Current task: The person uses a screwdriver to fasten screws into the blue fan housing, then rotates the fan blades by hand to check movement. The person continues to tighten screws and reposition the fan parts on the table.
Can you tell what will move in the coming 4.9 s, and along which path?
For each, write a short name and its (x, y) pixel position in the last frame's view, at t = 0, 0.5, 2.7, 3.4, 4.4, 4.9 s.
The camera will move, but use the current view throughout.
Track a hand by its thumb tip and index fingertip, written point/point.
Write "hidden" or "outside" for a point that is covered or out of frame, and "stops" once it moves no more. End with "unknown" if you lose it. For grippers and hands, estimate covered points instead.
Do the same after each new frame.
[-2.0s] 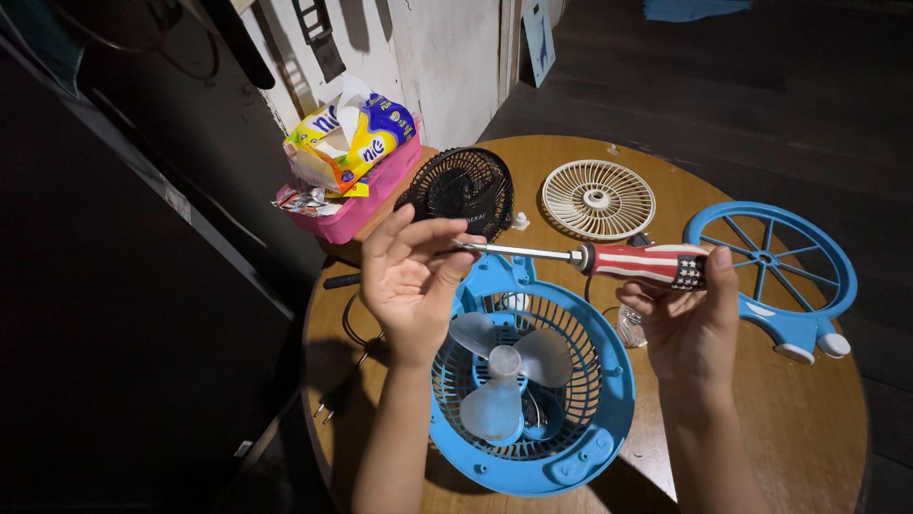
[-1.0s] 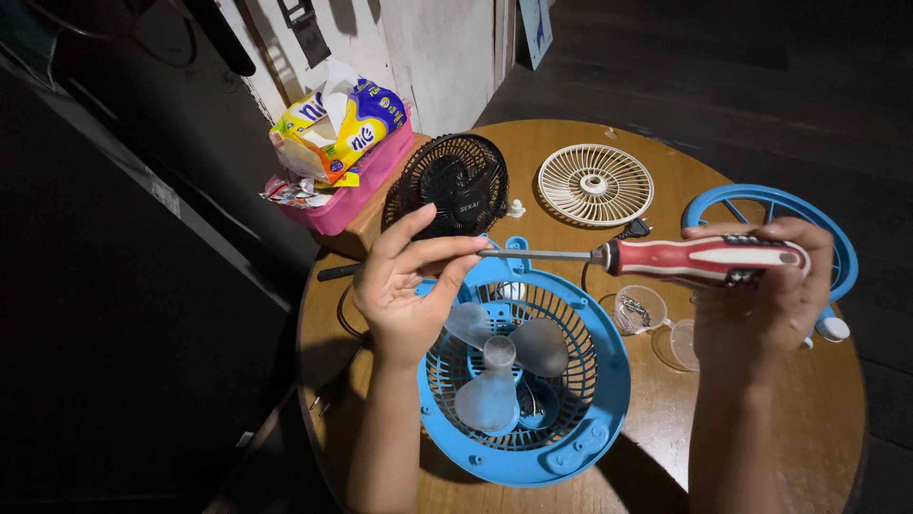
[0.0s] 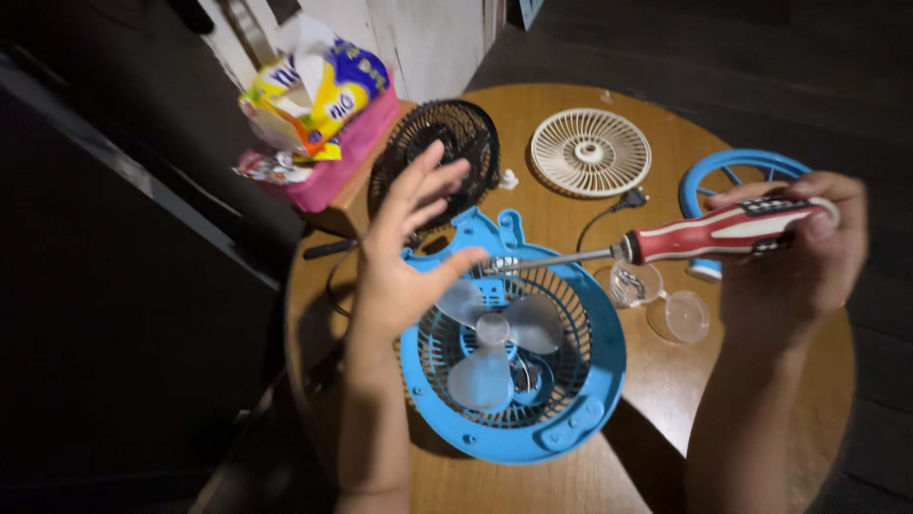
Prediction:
American flag pattern screwdriver: (671, 241) (635, 357) (777, 304) (687, 419) (651, 421) (651, 421)
blue fan housing with grille: (508, 340) (508, 340) (470, 370) (474, 374) (478, 380) (477, 381)
translucent fan blades with blue motor: (492, 330) (492, 330) (461, 367) (464, 372) (467, 377) (486, 393)
left hand: (485, 257)/(432, 147) (481, 299)/(479, 227) (409, 451)/(383, 386) (416, 429)/(386, 375) (461, 384)/(430, 323) (471, 393)/(445, 320)
right hand: (816, 214)/(789, 208) (683, 337)/(684, 312) (883, 304)/(856, 309) (764, 427)/(756, 422) (558, 444)/(550, 429) (537, 445)/(528, 423)

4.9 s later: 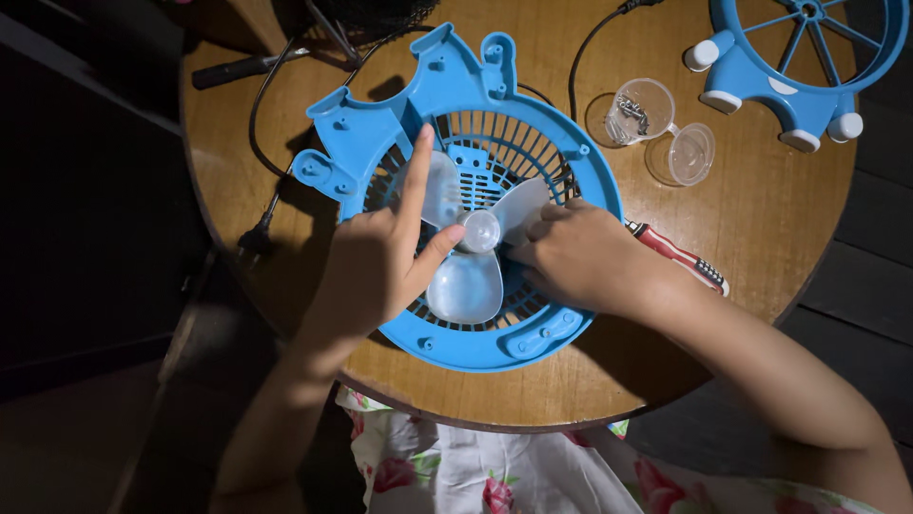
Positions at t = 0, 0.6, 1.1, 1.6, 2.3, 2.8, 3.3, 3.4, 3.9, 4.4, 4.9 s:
American flag pattern screwdriver: (656, 243) (656, 243) (656, 243) (656, 243) (663, 221) (729, 235) (748, 305) (715, 304) (639, 189) (615, 173) (590, 184)
blue fan housing with grille: (471, 221) (474, 222) (481, 227) (496, 219) (496, 219) (496, 219) (497, 230) (497, 231) (498, 227) stops
translucent fan blades with blue motor: (479, 231) (480, 231) (481, 224) (494, 228) (494, 228) (494, 228) (494, 228) (494, 228) (495, 232) (496, 227) (499, 217)
left hand: (460, 233)/(419, 130) (447, 230)/(407, 126) (450, 236)/(414, 143) (405, 256)/(401, 190) (394, 238)/(359, 207) (316, 260)/(287, 239) (336, 265)/(311, 223) (345, 274)/(320, 225) (357, 289)/(333, 222) (355, 288)/(335, 220) (358, 281)/(342, 210)
right hand: (532, 277)/(522, 252) (545, 266)/(522, 254) (553, 273)/(519, 263) (739, 275)/(696, 231) (674, 292)/(697, 254) (740, 302)/(768, 279) (825, 357)/(858, 341) (768, 379)/(798, 328) (640, 326)/(691, 250) (616, 308)/(666, 235) (594, 302)/(624, 230)

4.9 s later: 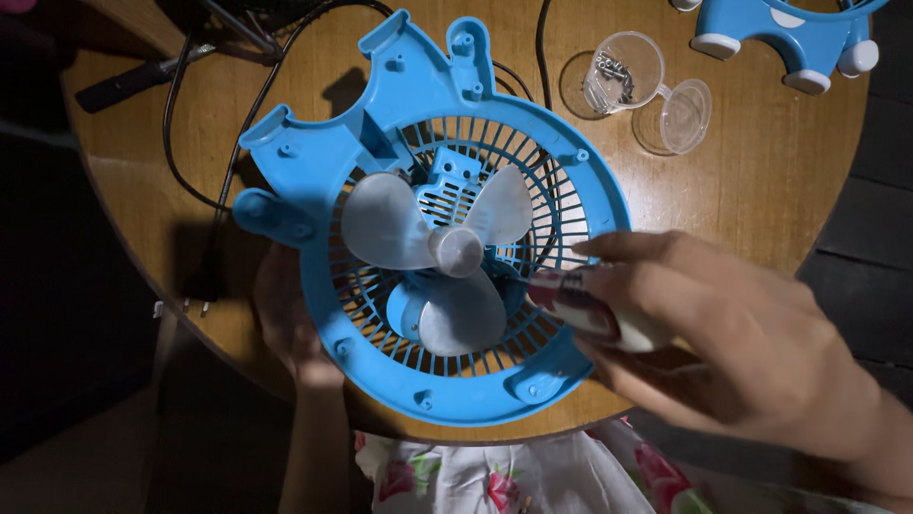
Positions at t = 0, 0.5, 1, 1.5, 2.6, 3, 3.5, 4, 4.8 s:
American flag pattern screwdriver: (568, 297) (552, 323) hidden hidden (553, 260) (536, 241) (541, 248) (527, 260) (527, 245)
translucent fan blades with blue motor: (458, 251) (456, 272) stops
left hand: (307, 327)/(278, 234) (269, 337)/(264, 254) (555, 292)/(476, 108) (560, 284)/(513, 99) (555, 300)/(559, 207) (533, 269)/(522, 164) (552, 277)/(525, 150) (558, 290)/(519, 149) (530, 267)/(520, 175)
right hand: (585, 342)/(617, 264) (546, 345)/(583, 296) (508, 255)/(633, 258) (543, 285)/(583, 225) (602, 277)/(572, 201) (608, 316)/(550, 241) (576, 309)/(591, 226) (564, 317)/(596, 251) (595, 297)/(523, 253)

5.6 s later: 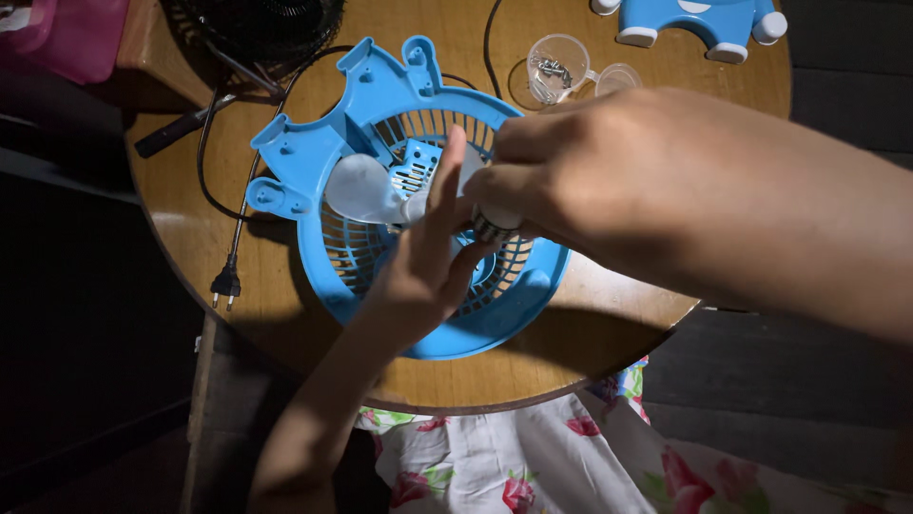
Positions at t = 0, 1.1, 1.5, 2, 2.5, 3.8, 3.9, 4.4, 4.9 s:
American flag pattern screwdriver: (494, 220) (492, 232) (502, 232) (496, 237) (510, 241) (465, 221) (467, 216) (542, 197) (664, 194)
left hand: (495, 243)/(456, 138) (509, 256)/(470, 150) (498, 255)/(468, 158) (486, 252)/(482, 150) (504, 266)/(495, 155) (473, 245)/(463, 150) (473, 241)/(459, 152) (443, 246)/(432, 163) (307, 259)/(214, 215)
right hand: (557, 218)/(493, 183) (523, 228)/(505, 206) (569, 251)/(504, 203) (558, 256)/(500, 218) (541, 231)/(568, 214) (485, 246)/(492, 227) (481, 240)/(511, 218) (592, 195)/(610, 137) (736, 229)/(742, 215)

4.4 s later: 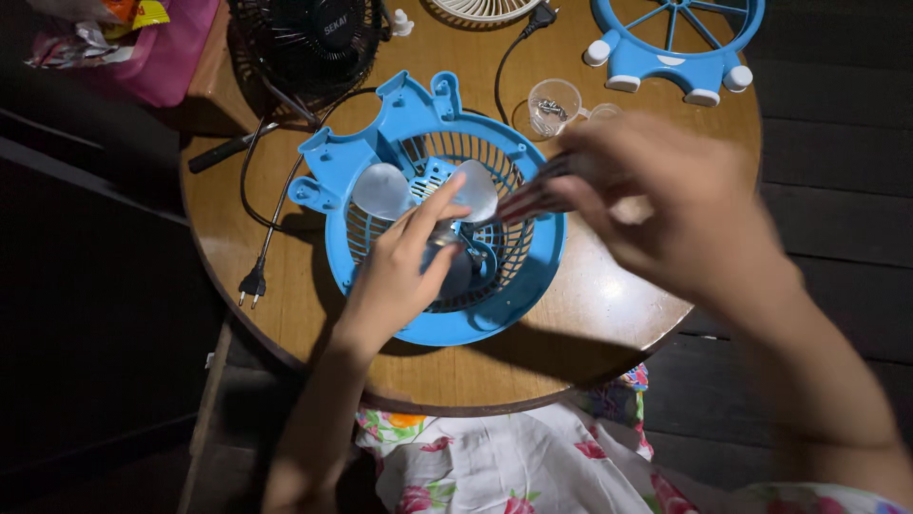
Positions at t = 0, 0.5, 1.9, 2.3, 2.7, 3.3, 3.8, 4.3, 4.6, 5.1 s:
American flag pattern screwdriver: (542, 193) (646, 225) (614, 252) stops
blue fan housing with grille: (438, 221) (438, 221) (477, 237) (461, 231) (457, 231) (451, 236) (435, 268) (436, 279) (443, 277) (446, 273)
translucent fan blades with blue motor: (435, 217) (435, 217) (476, 234) (456, 233) (460, 230) (472, 208) (489, 194) (496, 200) (506, 197) (465, 230)
left hand: (460, 250)/(456, 177) (341, 261)/(268, 220) (401, 391)/(335, 366) (330, 332)/(275, 278) (354, 338)/(318, 264) (338, 349)/(319, 271) (277, 320)/(308, 236) (268, 312)/(313, 252) (284, 344)/(311, 270) (287, 341)/(314, 272)
right hand: (580, 193)/(591, 150) (708, 254)/(713, 243) (624, 261)/(621, 247) (483, 282)/(467, 192) (473, 271)/(432, 177) (491, 241)/(423, 156) (511, 241)/(437, 145) (525, 244)/(442, 151) (533, 247)/(452, 148) (474, 279)/(409, 193)

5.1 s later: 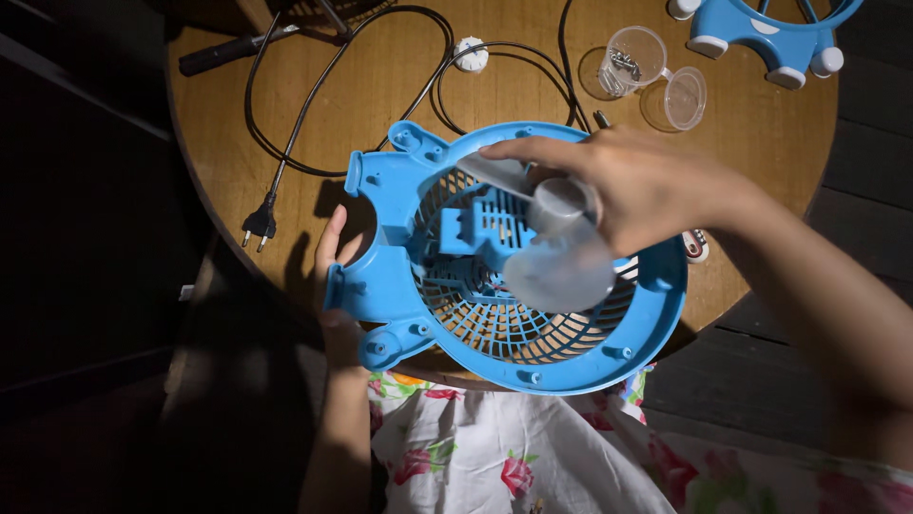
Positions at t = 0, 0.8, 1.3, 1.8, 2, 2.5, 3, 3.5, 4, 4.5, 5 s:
translucent fan blades with blue motor: (556, 208) (549, 213) (543, 226) (532, 231) (533, 227) (532, 209) (539, 214) (536, 208) (533, 227) (534, 225) (532, 238)
left hand: (322, 318)/(342, 222) (320, 323)/(339, 218) (324, 320)/(343, 219) (328, 318)/(342, 216) (324, 313)/(342, 215) (321, 297)/(346, 204) (328, 306)/(352, 210) (332, 306)/(356, 212) (338, 299)/(356, 215) (336, 309)/(358, 217) (341, 309)/(359, 216)
right hand: (554, 268)/(486, 146) (549, 270)/(485, 151) (548, 269)/(476, 167) (541, 273)/(466, 176) (536, 275)/(461, 173) (548, 254)/(485, 151) (549, 267)/(479, 165) (549, 272)/(489, 168) (543, 273)/(477, 169) (542, 276)/(472, 163) (546, 289)/(461, 184)

